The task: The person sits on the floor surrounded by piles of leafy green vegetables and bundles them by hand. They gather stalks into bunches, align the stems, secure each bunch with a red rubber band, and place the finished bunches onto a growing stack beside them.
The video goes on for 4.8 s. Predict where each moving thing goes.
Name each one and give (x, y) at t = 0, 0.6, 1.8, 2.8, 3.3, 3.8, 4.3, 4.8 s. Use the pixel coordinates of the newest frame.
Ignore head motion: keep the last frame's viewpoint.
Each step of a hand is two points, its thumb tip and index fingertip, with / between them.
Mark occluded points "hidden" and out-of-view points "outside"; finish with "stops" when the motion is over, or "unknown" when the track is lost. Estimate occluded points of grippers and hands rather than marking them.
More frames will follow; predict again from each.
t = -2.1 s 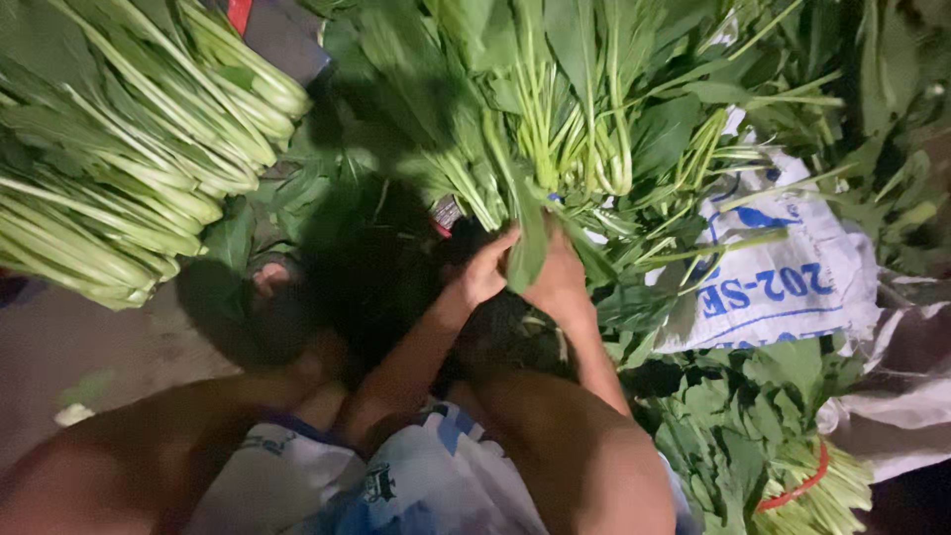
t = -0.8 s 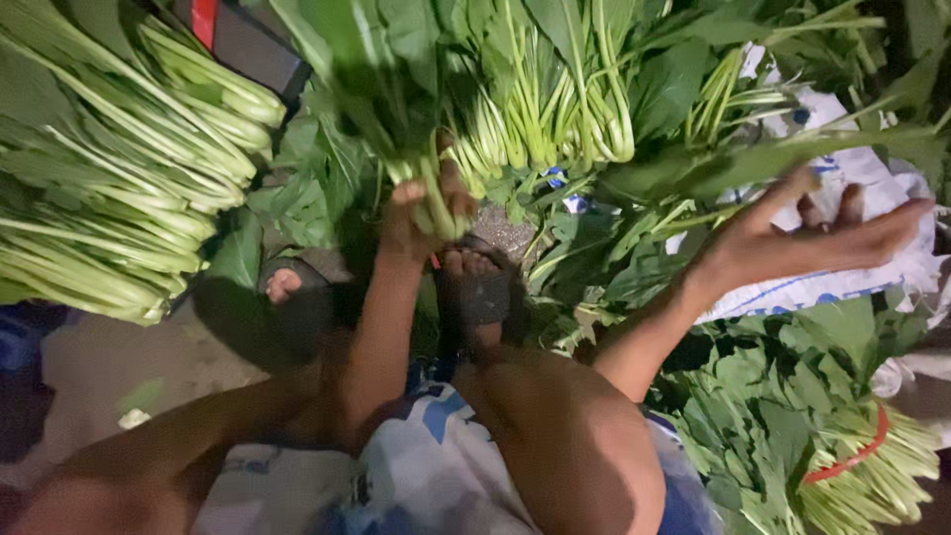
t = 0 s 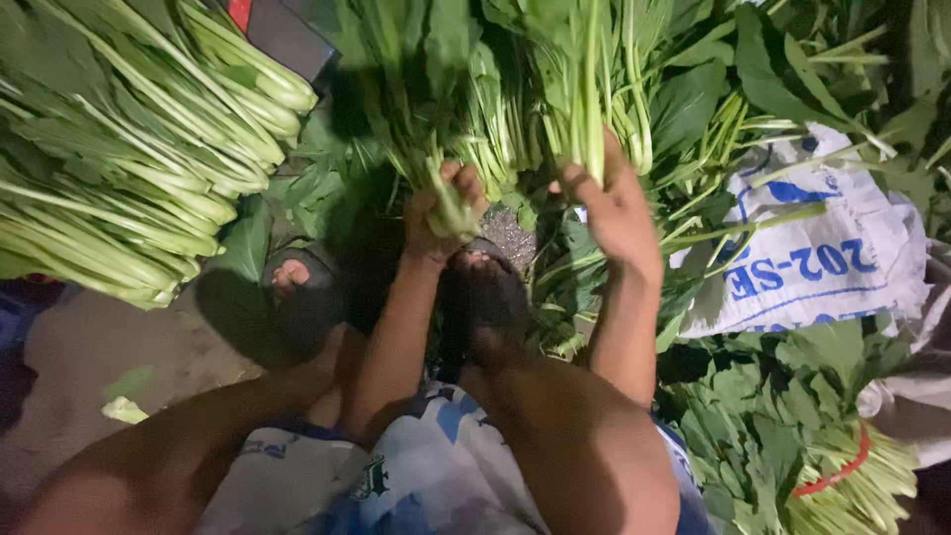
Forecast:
bunch of leafy greens: (413, 104) (404, 123) (435, 94) (419, 116) (362, 104) (353, 82) (392, 83) (403, 80)
left hand: (430, 184)/(447, 170) (395, 192)/(435, 161) (417, 167)/(471, 151) (396, 203)/(467, 160) (371, 213)/(418, 177) (360, 202)/(419, 133) (378, 188)/(441, 118) (401, 180)/(446, 130)
right hand: (558, 164)/(564, 120) (501, 159)/(530, 126) (575, 135)/(565, 127) (739, 211)/(712, 178) (538, 166)/(545, 162) (657, 191)/(668, 176) (546, 151)/(548, 137) (573, 92)/(587, 58)

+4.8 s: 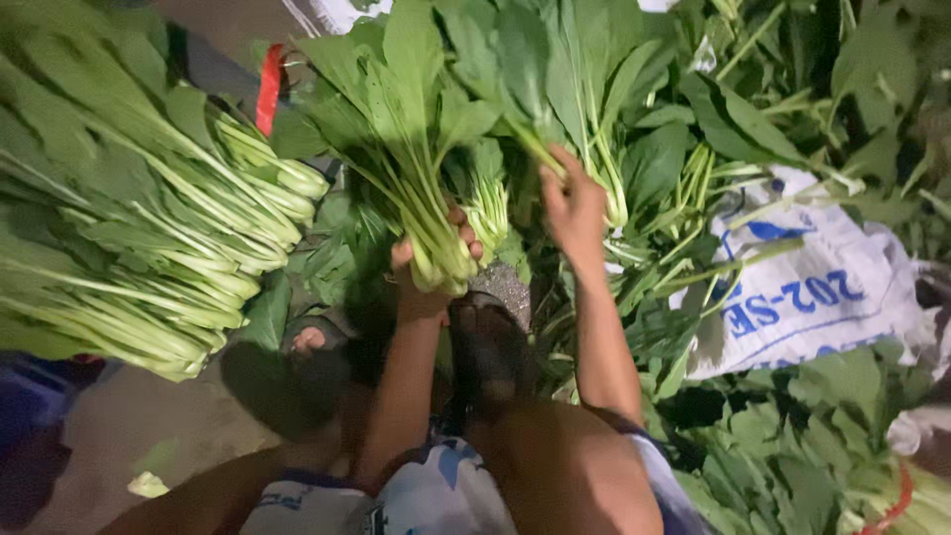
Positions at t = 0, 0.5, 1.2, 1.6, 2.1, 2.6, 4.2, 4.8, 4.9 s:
bunch of leafy greens: (404, 163) (439, 186) (511, 155) (541, 138) (516, 27) (130, 112) (201, 193) stops
left hand: (406, 247)/(444, 201) (472, 264)/(491, 214) (536, 263)/(544, 242) (571, 272)/(568, 255) (455, 264)/(424, 153) (195, 276)/(177, 267) (154, 248)/(141, 221) (493, 268)/(480, 268) (496, 275)/(478, 267)
right hand: (553, 161)/(564, 132) (558, 237)/(553, 227) (565, 221)/(569, 207) (550, 222)/(549, 219) (542, 148)/(513, 135) (208, 235)/(242, 130) (571, 178)/(616, 154) (648, 245)/(647, 224) (778, 309)/(771, 268)

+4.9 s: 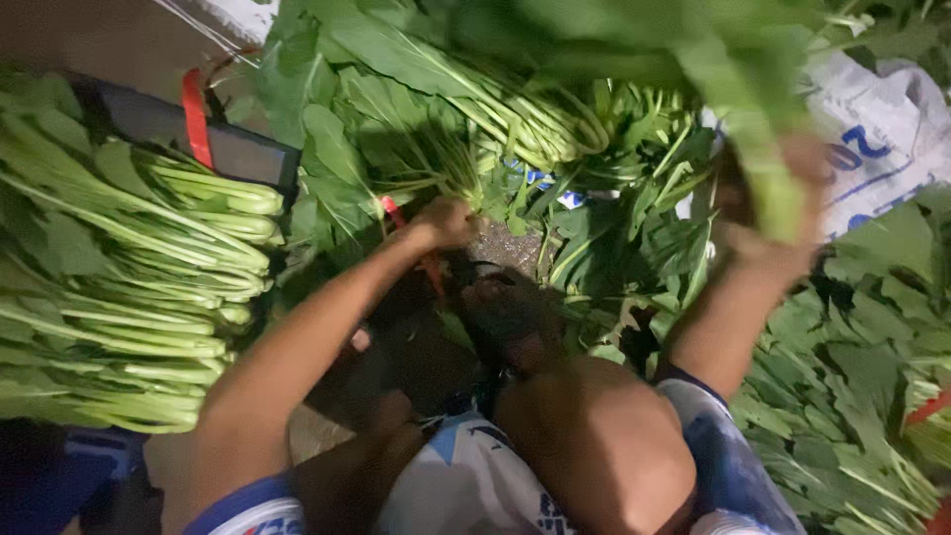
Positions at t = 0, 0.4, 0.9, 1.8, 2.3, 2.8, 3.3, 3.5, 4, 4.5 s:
bunch of leafy greens: hidden (473, 83) (480, 91) (412, 92) (400, 105) (422, 96) (392, 106) (430, 108) (381, 107) (389, 116)
long green leaf: hidden hidden hidden (896, 160) (825, 162) stops
left hand: (487, 222)/(469, 219) (518, 201)/(508, 226) (535, 182)/(557, 177) (460, 176)/(473, 148) (505, 150)/(496, 149) (458, 179)/(467, 145) (493, 183)/(498, 176) (521, 189)/(519, 172) (474, 167)/(479, 162) (449, 170)/(468, 164)
right hand: (796, 166)/(779, 121) (660, 166)/(663, 124) (558, 211)/(554, 206) (775, 155)/(762, 137) (529, 170)/(560, 128) (617, 119)/(603, 109) (656, 131)/(686, 85) (556, 177)/(555, 153) outside (558, 135)/(565, 144)

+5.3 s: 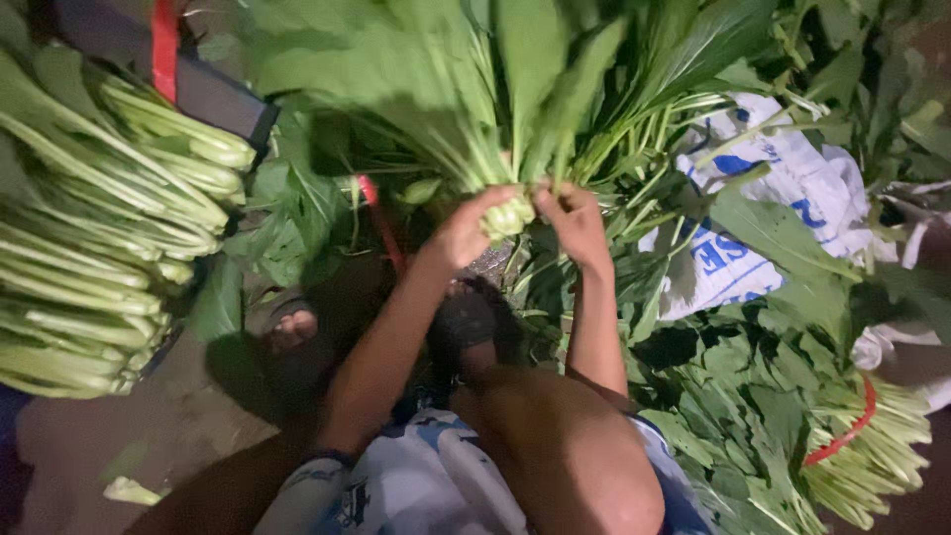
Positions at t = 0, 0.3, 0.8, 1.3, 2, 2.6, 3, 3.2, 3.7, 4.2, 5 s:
bunch of leafy greens: (446, 104) (408, 103) (369, 74) (394, 96) (413, 115) (383, 116) (320, 95) (380, 102) (432, 133) (363, 101) (386, 109)
narrow green leaf with stalk: hidden hidden hidden hidden hidden hidden hidden hidden (552, 108) (676, 138) (648, 118)
left hand: (497, 191)/(519, 180) (416, 202)/(437, 199) (417, 145)/(452, 119) (467, 170)/(494, 138) (464, 191)/(501, 150) (408, 178)/(454, 143) (344, 178)/(400, 129) (380, 178)/(441, 160) (453, 221)/(493, 187) (428, 172)/(463, 117) (433, 183)/(460, 142)
right hand: (545, 192)/(539, 186) (686, 198)/(666, 189) (493, 137)/(516, 105) (536, 155)/(548, 113) (542, 183)/(518, 174) (494, 181)/(510, 136) (660, 167)/(647, 140) (619, 174)/(613, 152) (532, 216)/(520, 220) (888, 224)/(913, 185) (722, 207)/(701, 186)

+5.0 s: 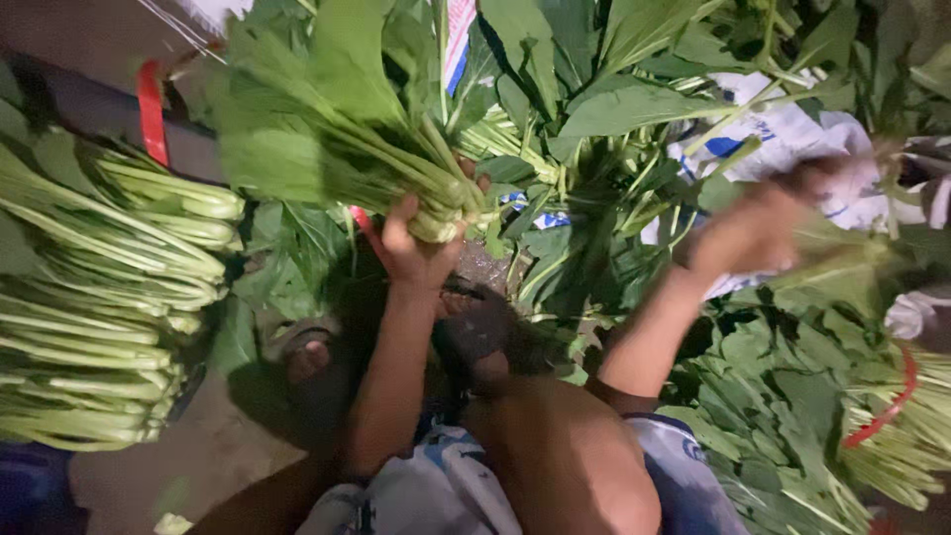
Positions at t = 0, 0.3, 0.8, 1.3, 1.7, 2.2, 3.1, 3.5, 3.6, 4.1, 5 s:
bunch of leafy greens: (357, 134) (285, 136) (319, 138) (365, 145) (384, 160) (396, 150) (583, 119) (553, 147) (528, 164) (339, 26) outside
left hand: (412, 200)/(435, 155) (341, 224)/(372, 163) (338, 252)/(378, 181) (411, 213)/(450, 169) (442, 231)/(475, 193) (472, 229)/(484, 201) (512, 250)/(490, 226) (521, 206)/(501, 212) (522, 197)/(509, 201) (369, 76)/(312, 2) (132, 194)/(134, 202)
right hand: (715, 183)/(690, 164) (543, 186)/(538, 162) (744, 196)/(728, 178) (921, 169)/(865, 163) (531, 210)/(539, 174) (516, 156)/(509, 163) (526, 215)/(530, 190) (512, 214)/(511, 192) (525, 218)/(517, 211) (445, 120)/(413, 18) (168, 301)/(142, 191)

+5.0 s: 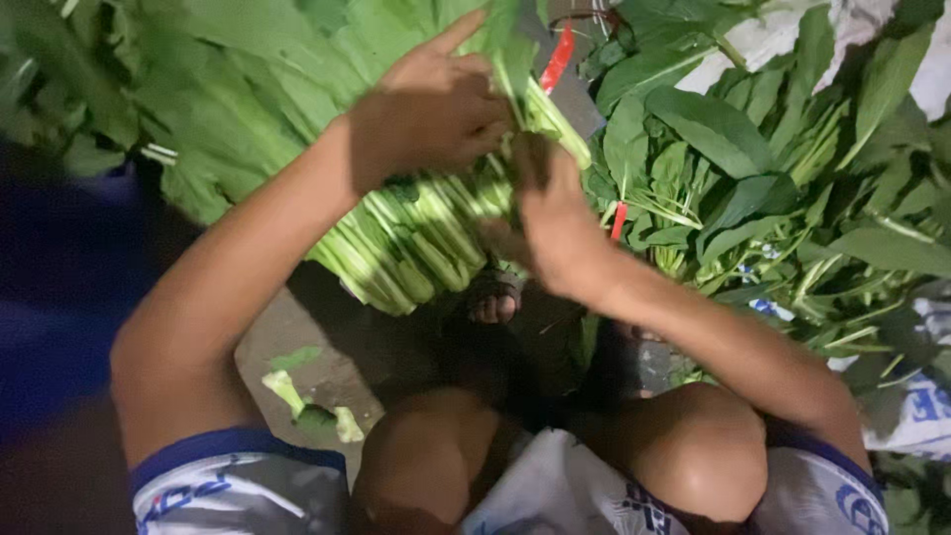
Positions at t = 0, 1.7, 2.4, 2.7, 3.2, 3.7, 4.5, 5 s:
bunch of leafy greens: (334, 156) (443, 170) stops
small bunch of leafy greens: hidden (771, 211) (858, 275) (703, 224) (682, 226) (714, 214) (680, 121) (625, 157)
left hand: (501, 124)/(483, 128) (633, 171)/(653, 142) (685, 293)/(683, 276) (691, 291)/(695, 273) (685, 277)/(684, 270) (651, 262)/(651, 261) (691, 187)/(676, 172) (619, 180)/(613, 182)
right hand: (471, 228)/(517, 128) (936, 316)/outside (770, 328)/(752, 305) (693, 300)/(677, 285) (673, 294)/(655, 289) (683, 269)/(665, 258) (944, 377)/outside (626, 262)/(640, 270)

